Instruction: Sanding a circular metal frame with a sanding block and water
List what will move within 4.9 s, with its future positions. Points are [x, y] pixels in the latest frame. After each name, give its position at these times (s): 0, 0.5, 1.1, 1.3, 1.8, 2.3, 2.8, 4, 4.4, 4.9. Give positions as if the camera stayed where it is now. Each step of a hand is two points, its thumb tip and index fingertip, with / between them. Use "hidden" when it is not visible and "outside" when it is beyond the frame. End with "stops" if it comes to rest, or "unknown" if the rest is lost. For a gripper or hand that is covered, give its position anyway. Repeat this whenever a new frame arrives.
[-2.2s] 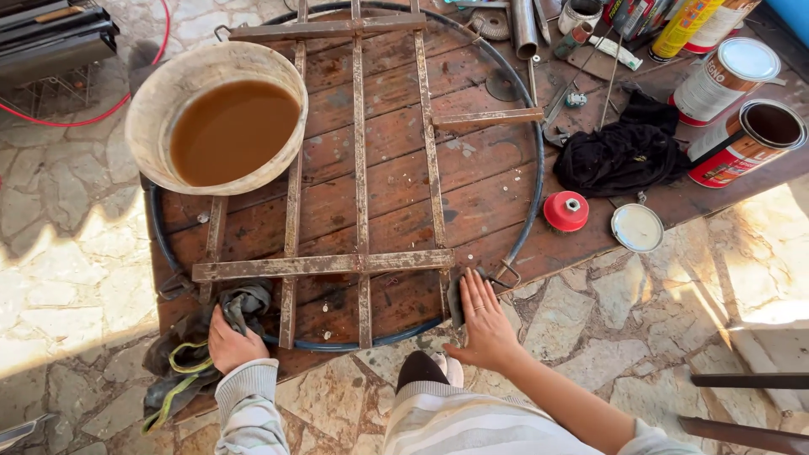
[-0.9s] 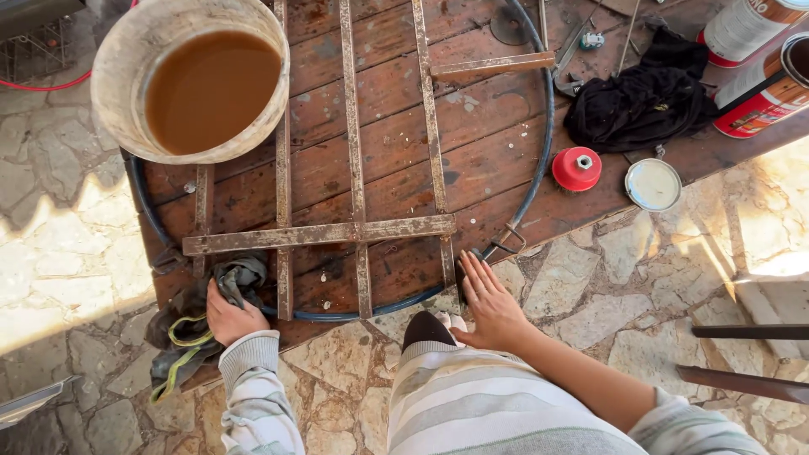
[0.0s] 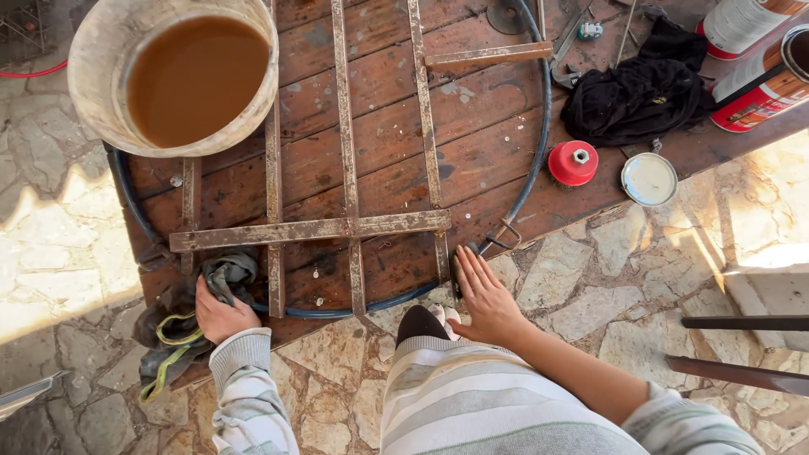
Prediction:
black sandpaper sheet: [460, 274] [457, 256] [460, 258] [462, 271] [458, 276] [493, 264] [535, 249] [555, 182] [636, 176] [649, 168]
grey-green rag with yellow trim: [196, 312] [198, 311] [197, 312] [196, 311] [194, 311] [198, 313] [198, 316] [428, 331] [457, 262] [470, 304]
left hand: [218, 282]/[196, 276] [219, 283]/[197, 276] [220, 281]/[198, 275] [219, 279]/[198, 274] [219, 280]/[197, 274] [220, 283]/[199, 276] [221, 285]/[198, 280] [417, 360]/[395, 324] [501, 266]/[472, 236] [494, 311]/[489, 294]
right hand: [448, 324]/[455, 260] [446, 304]/[458, 242] [448, 309]/[459, 248] [463, 310]/[466, 254] [450, 318]/[454, 264] [497, 273]/[491, 249] [576, 234]/[543, 243] [609, 154]/[555, 165] [687, 146]/[631, 165] [698, 125]/[652, 152]

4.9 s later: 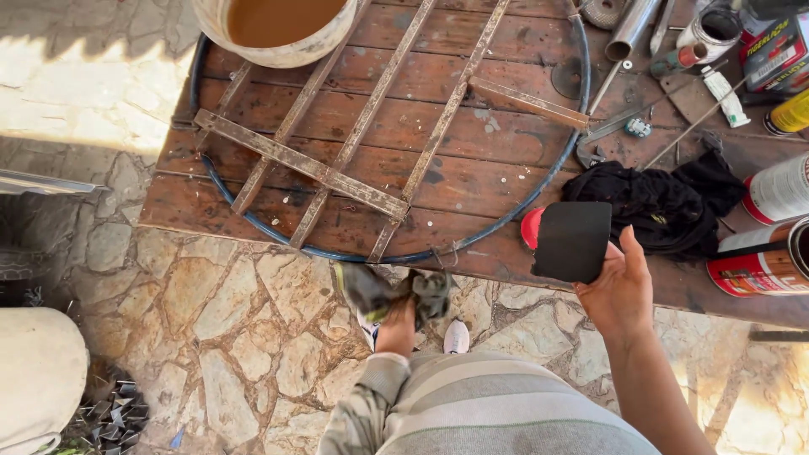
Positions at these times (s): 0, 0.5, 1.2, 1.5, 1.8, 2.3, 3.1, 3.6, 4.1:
black sandpaper sheet: [571, 241] [525, 225] [351, 100] outside [305, 18] outside [424, 252] [418, 260] [417, 271]
grey-green rag with yellow trim: [394, 293] [296, 387] [174, 221] [204, 206] [186, 204] [207, 201] [202, 190] [188, 196] [186, 194]
left hand: [411, 311]/[416, 295] [279, 395]/[289, 405] [179, 237]/[171, 245] [234, 226]/[209, 200] [203, 215]/[201, 200] [219, 215]/[214, 202] [207, 208]/[195, 198] [178, 188]/[164, 196] [197, 185]/[176, 181]
right hand: [631, 224]/[581, 228] [562, 211]/[530, 204] [378, 87]/[377, 88] outside [317, 30]/[314, 31] outside [390, 256]/[412, 231] [363, 298]/[395, 240] [372, 313]/[403, 251]

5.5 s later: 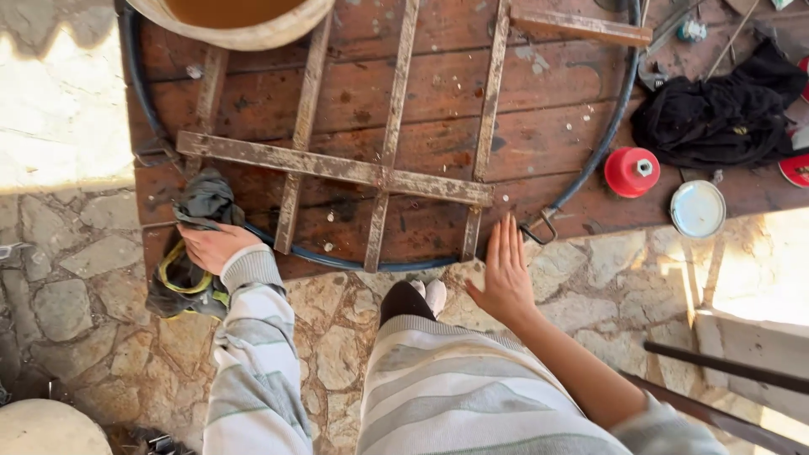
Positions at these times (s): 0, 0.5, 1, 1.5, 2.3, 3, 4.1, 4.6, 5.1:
black sandpaper sheet: [503, 243] [491, 237] [493, 242] [492, 237] [488, 234] hidden hidden hidden hidden
right hand: [466, 283]/[495, 226] [465, 277]/[493, 219] [455, 295]/[488, 223] [456, 291]/[491, 219] [448, 291]/[486, 219] [456, 277]/[487, 208] [460, 299]/[490, 228] [462, 286]/[488, 220] [459, 278]/[489, 209]

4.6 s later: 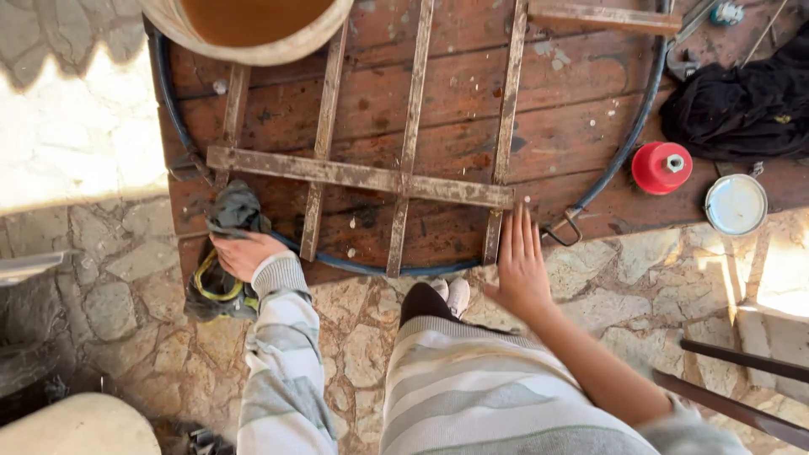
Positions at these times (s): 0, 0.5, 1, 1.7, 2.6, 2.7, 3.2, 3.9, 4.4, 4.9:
right hand: [482, 287]/[507, 220] [479, 279]/[508, 209] [485, 290]/[508, 216] [476, 286]/[509, 208] [476, 289]/[507, 209] [470, 294]/[505, 216] [467, 294]/[509, 221] [475, 276]/[508, 203] [472, 293]/[506, 212] [475, 289]/[507, 212]

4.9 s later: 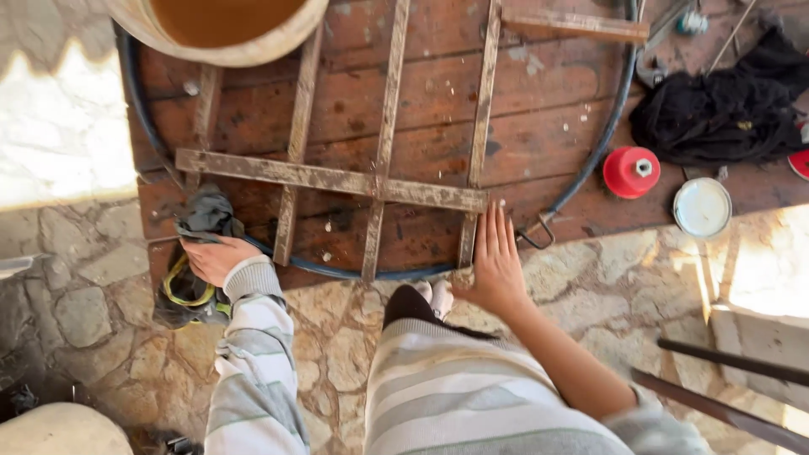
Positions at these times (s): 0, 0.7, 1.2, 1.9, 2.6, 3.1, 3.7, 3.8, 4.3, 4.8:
black sandpaper sheet: hidden hidden [553, 337] [588, 304] [646, 346] [578, 305] [604, 242] [589, 243] [539, 249] [544, 254]
grey-green rag with yellow trim: [198, 253] [197, 254] [196, 256] [203, 265] [466, 267] [374, 320] [265, 274] [267, 272] [285, 253] [281, 247]
left hand: [215, 238]/[184, 241] [212, 241]/[183, 246] [209, 241]/[177, 244] [187, 271]/[170, 282] [500, 272]/[514, 245] [374, 330]/[406, 308] [234, 264]/[218, 271] [230, 242]/[222, 267] [250, 225]/[250, 243] [246, 224]/[248, 249]
right hand: [452, 294]/[482, 217] [444, 282]/[480, 206] [555, 317]/[556, 280] [614, 254]/[585, 265] [681, 308]/[653, 310] [611, 303]/[598, 299] [633, 238]/[632, 235] [621, 235]/[620, 234] [549, 222]/[539, 226] [564, 239]/[552, 239]

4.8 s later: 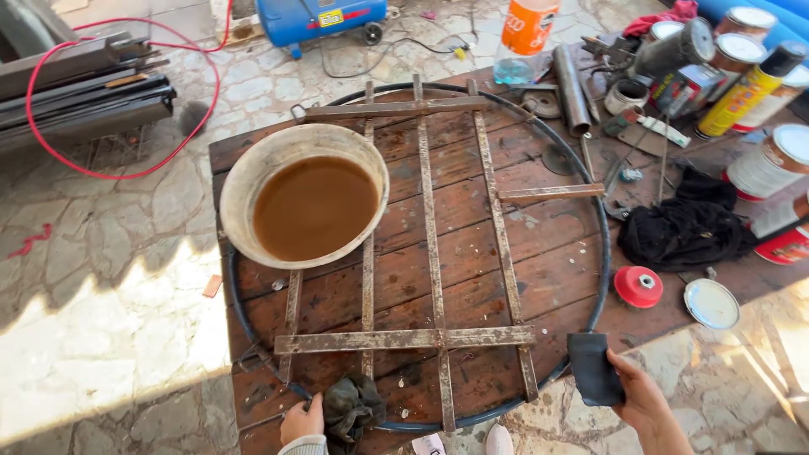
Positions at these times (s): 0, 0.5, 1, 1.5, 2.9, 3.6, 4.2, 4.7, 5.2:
black sandpaper sheet: [594, 369] [563, 430] outside outside [315, 204] [532, 229] [574, 396] [599, 365] [601, 347]
grey-green rag with yellow trim: [350, 409] [299, 423] [289, 434] [297, 438] [319, 414] [295, 433] [349, 416] [346, 418] [345, 411]
circular metal frame with crossbars: [417, 250] [398, 257] [415, 266] [412, 263] [416, 284] [399, 269] stops
left hand: [317, 392]/[321, 418] [268, 394]/[271, 423] [261, 391]/[249, 408] [262, 389]/[252, 402] [293, 421]/[285, 425] [266, 437]/[257, 445] [337, 417]/[325, 419] stops
right hand: [606, 351]/[596, 354] [571, 404]/[562, 403] [571, 443]/[558, 433] [590, 444]/[558, 446] [316, 191]/[316, 190] [550, 229]/[548, 226] [582, 420]/[563, 387] [562, 415]/[589, 353] [571, 409]/[578, 345]

